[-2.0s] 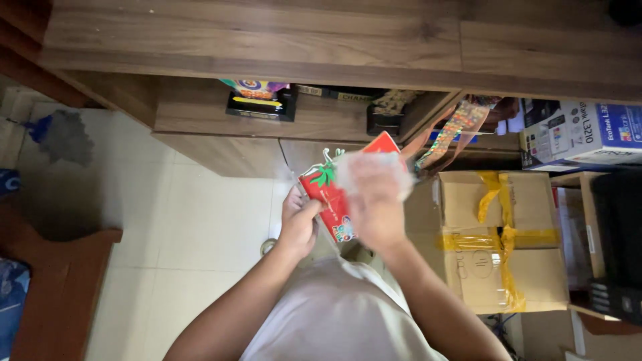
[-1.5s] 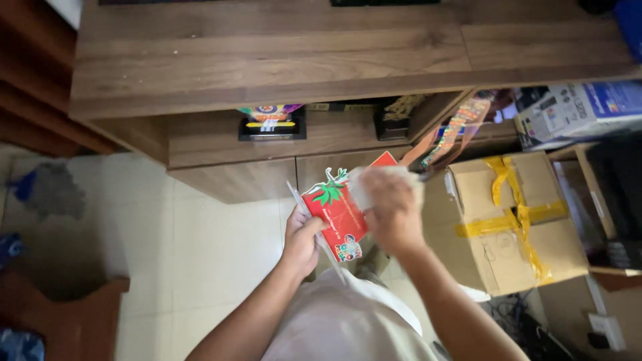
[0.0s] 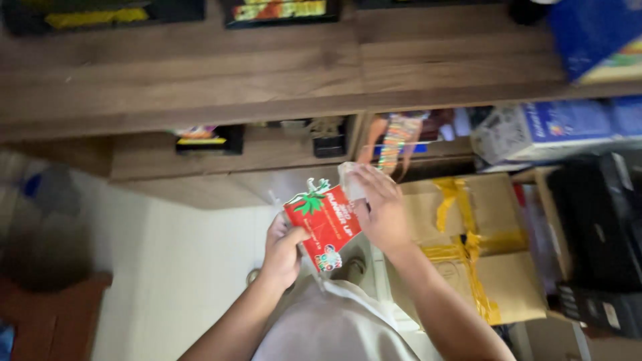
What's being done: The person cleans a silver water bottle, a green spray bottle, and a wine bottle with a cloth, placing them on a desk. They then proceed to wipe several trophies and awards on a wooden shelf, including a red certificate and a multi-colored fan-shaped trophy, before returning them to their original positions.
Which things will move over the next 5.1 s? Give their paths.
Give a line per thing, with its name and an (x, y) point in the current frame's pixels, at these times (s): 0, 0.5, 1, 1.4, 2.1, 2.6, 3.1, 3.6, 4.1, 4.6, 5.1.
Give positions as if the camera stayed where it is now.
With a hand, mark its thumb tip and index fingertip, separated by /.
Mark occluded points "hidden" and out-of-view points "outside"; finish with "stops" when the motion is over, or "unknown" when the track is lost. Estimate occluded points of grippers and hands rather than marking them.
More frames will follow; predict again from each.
red Mardi Gras award plaque: (331, 214) (282, 219) (246, 219) (248, 228) (297, 217) (278, 241) (237, 238) (235, 219) (230, 208) (274, 232) (247, 252)
white cleaning cloth: (353, 180) (291, 200) (265, 208) (260, 227) (331, 192) (283, 198) (239, 215) (239, 250) (239, 279) (317, 186) (306, 214)
left hand: (306, 231)/(303, 211) (266, 233)/(264, 213) (222, 215)/(228, 211) (224, 224)/(232, 215) (257, 203)/(274, 203) (267, 209)/(286, 202) (225, 207)/(252, 214) (213, 204)/(231, 204) (214, 197)/(231, 200) (260, 203)/(279, 210) (235, 221)/(251, 220)
right hand: (355, 209)/(345, 180) (294, 226)/(282, 208) (265, 237)/(250, 212) (266, 255)/(244, 234) (321, 205)/(322, 186) (281, 215)/(273, 210) (232, 232)/(226, 218) (235, 259)/(234, 251) (253, 288)/(240, 274) (313, 195)/(313, 177) (306, 212)/(303, 204)

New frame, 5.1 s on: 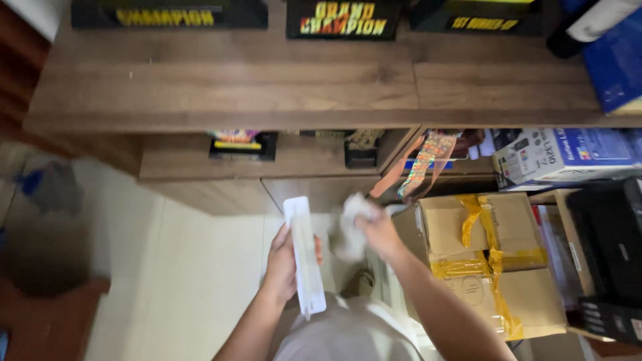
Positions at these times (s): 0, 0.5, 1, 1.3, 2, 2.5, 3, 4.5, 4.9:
red Mardi Gras award plaque: (305, 257) (288, 203) (378, 175) (440, 134) (488, 63) (487, 65) (489, 62) (548, 55) (525, 52)
white cleaning cloth: (353, 223) (301, 272) (394, 260) (499, 202) (545, 111) (536, 96) (537, 96) (539, 118) (520, 126)
dark wine bottle with white label: (594, 24) (594, 24) (594, 24) (594, 24) (624, 12) (604, 3) (602, 0) outside outside
left hand: (295, 225)/(309, 226) (260, 191)/(271, 182) (329, 171)/(333, 156) (427, 138)/(419, 137) (492, 72)/(480, 74) (495, 72)/(488, 67) (495, 72)/(491, 66) (516, 69)/(511, 51) (459, 125)/(455, 108)
right hand: (354, 221)/(350, 213) (294, 262)/(307, 239) (415, 228)/(405, 218) (516, 164)/(502, 158) (576, 61)/(595, 57) (556, 46)/(567, 64) (560, 49)/(572, 60) (566, 86)/(571, 83) (546, 89)/(546, 97)

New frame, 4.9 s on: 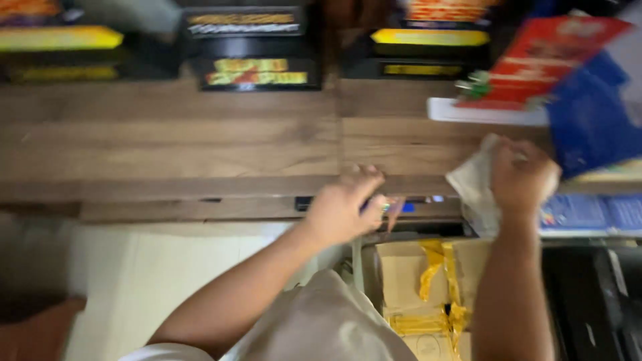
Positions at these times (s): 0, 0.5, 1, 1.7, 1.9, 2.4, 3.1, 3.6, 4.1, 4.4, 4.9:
white cleaning cloth: (478, 187) (291, 273) (216, 304) (238, 262) (228, 243) (202, 243) (239, 280) (215, 292) (111, 304) (125, 331) outside
small multicolored fan-shaped 2nd runner-up trophy: (204, 183) (204, 183) (204, 183) (204, 183) (204, 183) (204, 183) (210, 186) (204, 212) (207, 245) (225, 257) (303, 284)
left hand: (379, 200)/(377, 178) (271, 288)/(275, 274) (208, 307)/(209, 303) (218, 291)/(219, 290) (198, 277)/(198, 277) (157, 213)/(157, 212) (162, 188)/(155, 175) (137, 236)/(149, 231) (131, 276)/(143, 277) (147, 291)/(159, 291) (247, 333)/(246, 333)
right hand: (507, 146)/(509, 154) (298, 253)/(299, 253) (203, 305)/(211, 287) (237, 256)/(237, 250) (227, 238)/(229, 234) (199, 237)/(203, 230) (240, 282)/(245, 280) (214, 293)/(225, 283) (102, 320)/(113, 300) (119, 342)/(128, 323) outside

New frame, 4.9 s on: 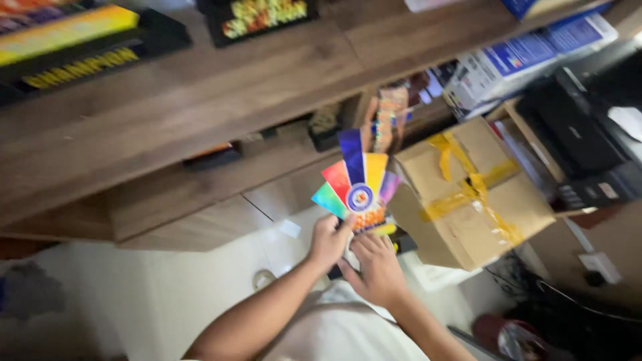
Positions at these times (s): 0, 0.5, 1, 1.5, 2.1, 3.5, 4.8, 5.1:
white cleaning cloth: (353, 258) (422, 207) (303, 224) (268, 200) (313, 183) (254, 96) outside outside
small multicolored fan-shaped 2nd runner-up trophy: (360, 199) (365, 210) (338, 243) (288, 261) (306, 264) (152, 117) (88, 57) (88, 57)
left hand: (353, 220)/(349, 227) (361, 227)/(360, 223) (320, 269)/(325, 257) (268, 283)/(276, 281) (290, 268)/(307, 257) (125, 122)/(132, 111) (118, 7)/outside outside
right hand: (344, 268)/(352, 253) (418, 207)/(423, 197) (307, 262)/(289, 241) (274, 219)/(273, 181) (300, 193)/(319, 189) (262, 109)/(254, 94) outside outside

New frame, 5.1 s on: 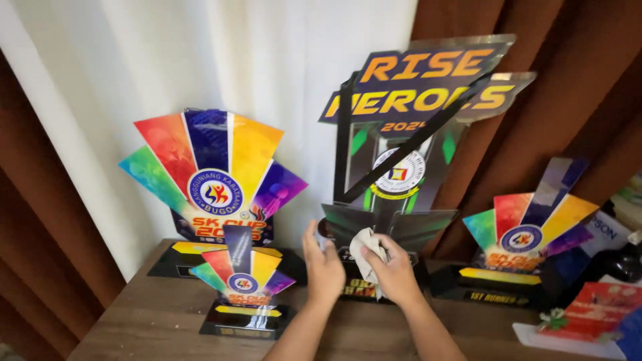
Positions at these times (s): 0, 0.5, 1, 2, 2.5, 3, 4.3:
white cleaning cloth: (367, 253) (381, 252) (372, 253) (411, 314) (433, 302) (415, 329) (284, 318)
small multicolored fan-shaped 2nd runner-up trophy: (243, 285) (243, 285) (243, 285) (243, 285) (243, 285) (243, 285) (266, 301)
red and black medal on black lanyard: (324, 228) (327, 222) (321, 220) (383, 258) (403, 252) (396, 231) (396, 231)
left hand: (328, 242)/(315, 222) (319, 221)/(320, 218) (307, 221)/(306, 217) (367, 259)/(368, 253) (391, 255)/(391, 251) (390, 263)/(389, 262) outside/(221, 326)
right hand: (363, 249)/(365, 241) (379, 250)/(379, 241) (369, 251)/(370, 240) (408, 306)/(410, 297) (430, 294)/(427, 284) (414, 324)/(406, 318) (280, 336)/(283, 321)

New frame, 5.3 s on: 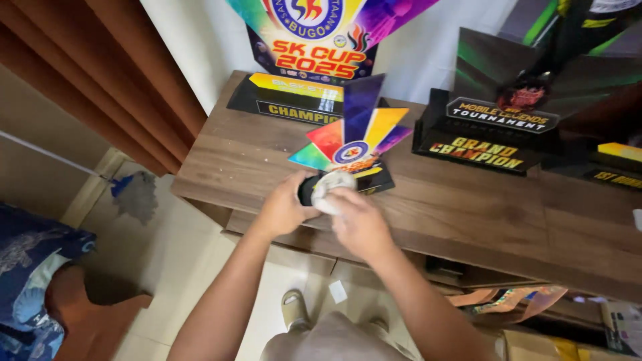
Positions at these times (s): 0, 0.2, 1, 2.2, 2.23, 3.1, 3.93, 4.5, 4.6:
white cleaning cloth: (333, 191) (414, 174) (396, 214) (412, 255) (413, 253) (402, 194) (342, 212) (347, 212) (370, 201)
small multicolored fan-shaped 2nd runner-up trophy: (351, 154) (348, 150) (354, 160) (387, 181) (386, 180) (367, 176) (372, 178) (377, 179) (377, 174)
left hand: (324, 210)/(316, 178) (328, 210)/(315, 178) (335, 208)/(313, 164) (353, 225)/(331, 180) (353, 226)/(331, 184) (339, 245)/(333, 216) (319, 234)/(321, 206) (323, 232)/(327, 202) (326, 231)/(330, 201)
right hand: (341, 215)/(333, 196) (405, 194)/(403, 181) (374, 232)/(391, 189) (415, 244)/(421, 233) (412, 243)/(418, 232) (388, 207)/(383, 200) (339, 238)/(326, 221) (339, 233)/(330, 217) (357, 226)/(346, 212)

